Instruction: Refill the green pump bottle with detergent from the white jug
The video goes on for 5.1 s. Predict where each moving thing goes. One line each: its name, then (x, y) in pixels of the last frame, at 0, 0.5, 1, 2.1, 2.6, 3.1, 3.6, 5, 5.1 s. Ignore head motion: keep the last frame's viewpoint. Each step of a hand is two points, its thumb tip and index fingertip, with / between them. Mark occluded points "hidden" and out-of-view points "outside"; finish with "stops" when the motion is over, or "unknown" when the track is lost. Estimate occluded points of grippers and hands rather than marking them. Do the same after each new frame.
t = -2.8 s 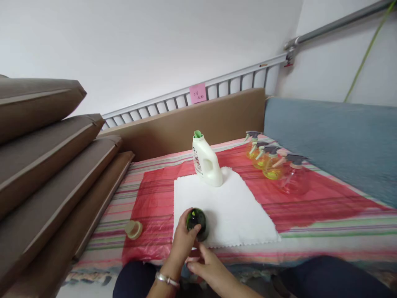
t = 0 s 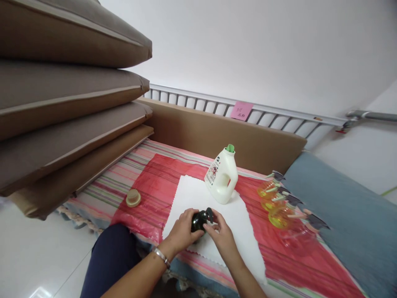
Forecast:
left hand: (202, 233)/(201, 212) (201, 233)/(200, 212) (201, 233)/(199, 211) (200, 233)/(196, 209) (193, 240)/(192, 198) (199, 245)/(195, 201) (200, 250)/(200, 203) (207, 260)/(206, 205) (204, 261)/(207, 205)
right hand: (206, 223)/(209, 209) (204, 218)/(202, 209) (202, 219)/(202, 209) (198, 217)/(198, 209) (196, 216)/(199, 211) (211, 222)/(212, 208) (203, 239)/(190, 223) (213, 258)/(202, 235) (211, 250)/(199, 228)

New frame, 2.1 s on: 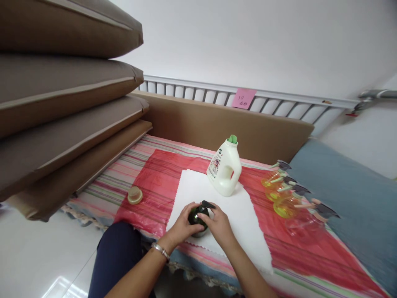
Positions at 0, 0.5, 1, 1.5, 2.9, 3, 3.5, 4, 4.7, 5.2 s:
left hand: (204, 229)/(199, 204) (196, 240)/(194, 195) (203, 244)/(197, 197) (204, 248)/(203, 200) (212, 260)/(209, 202) (209, 261)/(210, 202) (205, 262)/(210, 204) (205, 256)/(207, 200) stops
right hand: (201, 213)/(201, 204) (199, 211)/(202, 206) (215, 217)/(215, 203) (207, 238)/(192, 222) (218, 260)/(205, 236) (216, 251)/(202, 229) (217, 248)/(199, 230) (217, 243)/(199, 227) (213, 242)/(196, 225) (211, 245)/(194, 229)

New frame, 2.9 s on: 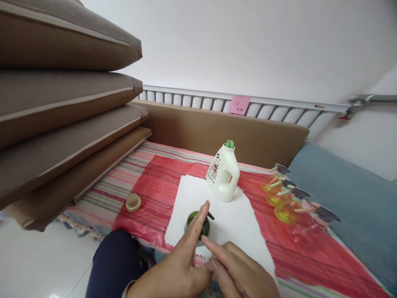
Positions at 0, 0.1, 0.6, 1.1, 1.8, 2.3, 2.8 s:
left hand: (209, 267)/(205, 207) (206, 267)/(206, 207) (202, 269)/(206, 209) (203, 262)/(203, 205) (201, 262)/(202, 207) (202, 264)/(200, 205) (199, 241)/(192, 201)
right hand: (214, 265)/(200, 240) (212, 256)/(198, 233) (213, 253)/(195, 235) (212, 248)/(195, 231) (208, 246)/(192, 230) (206, 249)/(190, 233) (230, 229)/(235, 244)

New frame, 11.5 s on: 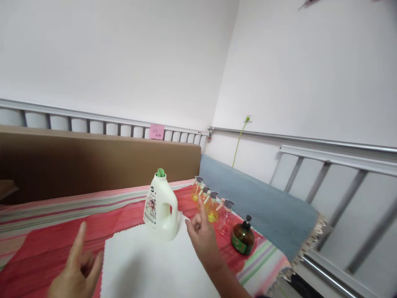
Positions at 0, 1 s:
right hand: (188, 220)/(197, 198) (163, 209)/(164, 211)

